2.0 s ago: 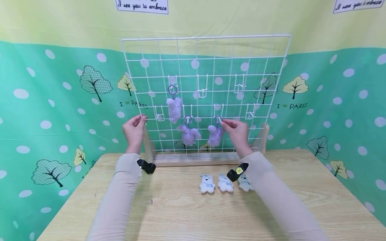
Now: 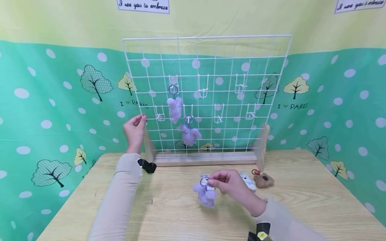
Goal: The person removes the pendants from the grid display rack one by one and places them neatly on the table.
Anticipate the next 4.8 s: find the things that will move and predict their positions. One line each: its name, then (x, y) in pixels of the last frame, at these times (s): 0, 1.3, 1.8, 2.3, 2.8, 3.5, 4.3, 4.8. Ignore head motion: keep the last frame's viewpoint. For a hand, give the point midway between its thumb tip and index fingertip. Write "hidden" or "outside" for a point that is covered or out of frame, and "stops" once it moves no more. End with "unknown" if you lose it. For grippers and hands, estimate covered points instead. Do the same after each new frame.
purple plush bunny keychain: (206, 195) (209, 213) (211, 211) stops
right hand: (207, 183) (208, 193) (208, 192) (210, 195) (206, 178) (194, 128) (189, 119) (188, 119)

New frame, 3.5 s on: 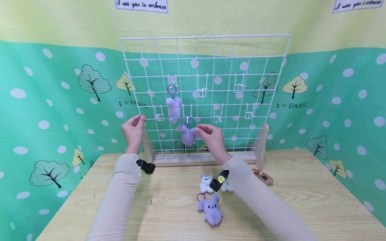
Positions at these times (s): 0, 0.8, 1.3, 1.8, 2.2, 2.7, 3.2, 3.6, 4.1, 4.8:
purple plush bunny keychain: (188, 135) (188, 135) (187, 135) (188, 135) (188, 139) (192, 145) (207, 161) (224, 181) (238, 206) (236, 208)
right hand: (193, 128) (188, 119) (187, 119) (187, 120) (188, 123) (192, 128) (208, 143) (227, 166) (243, 194) (238, 195)

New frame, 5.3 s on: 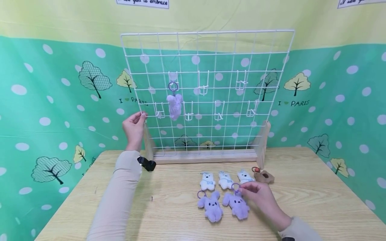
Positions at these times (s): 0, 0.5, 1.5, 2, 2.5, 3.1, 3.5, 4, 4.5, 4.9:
purple plush bunny keychain: (174, 106) (174, 106) (174, 106) (174, 106) (174, 106) (174, 107) (173, 106) (174, 109) (186, 133) (205, 153)
right hand: (238, 190) (235, 190) (210, 151) (189, 117) (181, 97) (173, 89) (171, 87) (172, 88) (185, 112) (204, 135)

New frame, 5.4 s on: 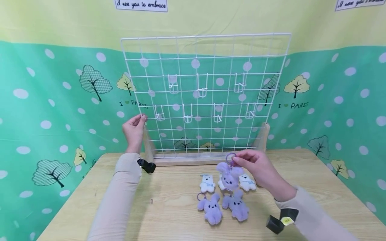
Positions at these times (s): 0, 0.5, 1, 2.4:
purple plush bunny keychain: (229, 177) (251, 196) (262, 208) (263, 207)
right hand: (231, 160) (256, 181) (267, 195) (259, 191)

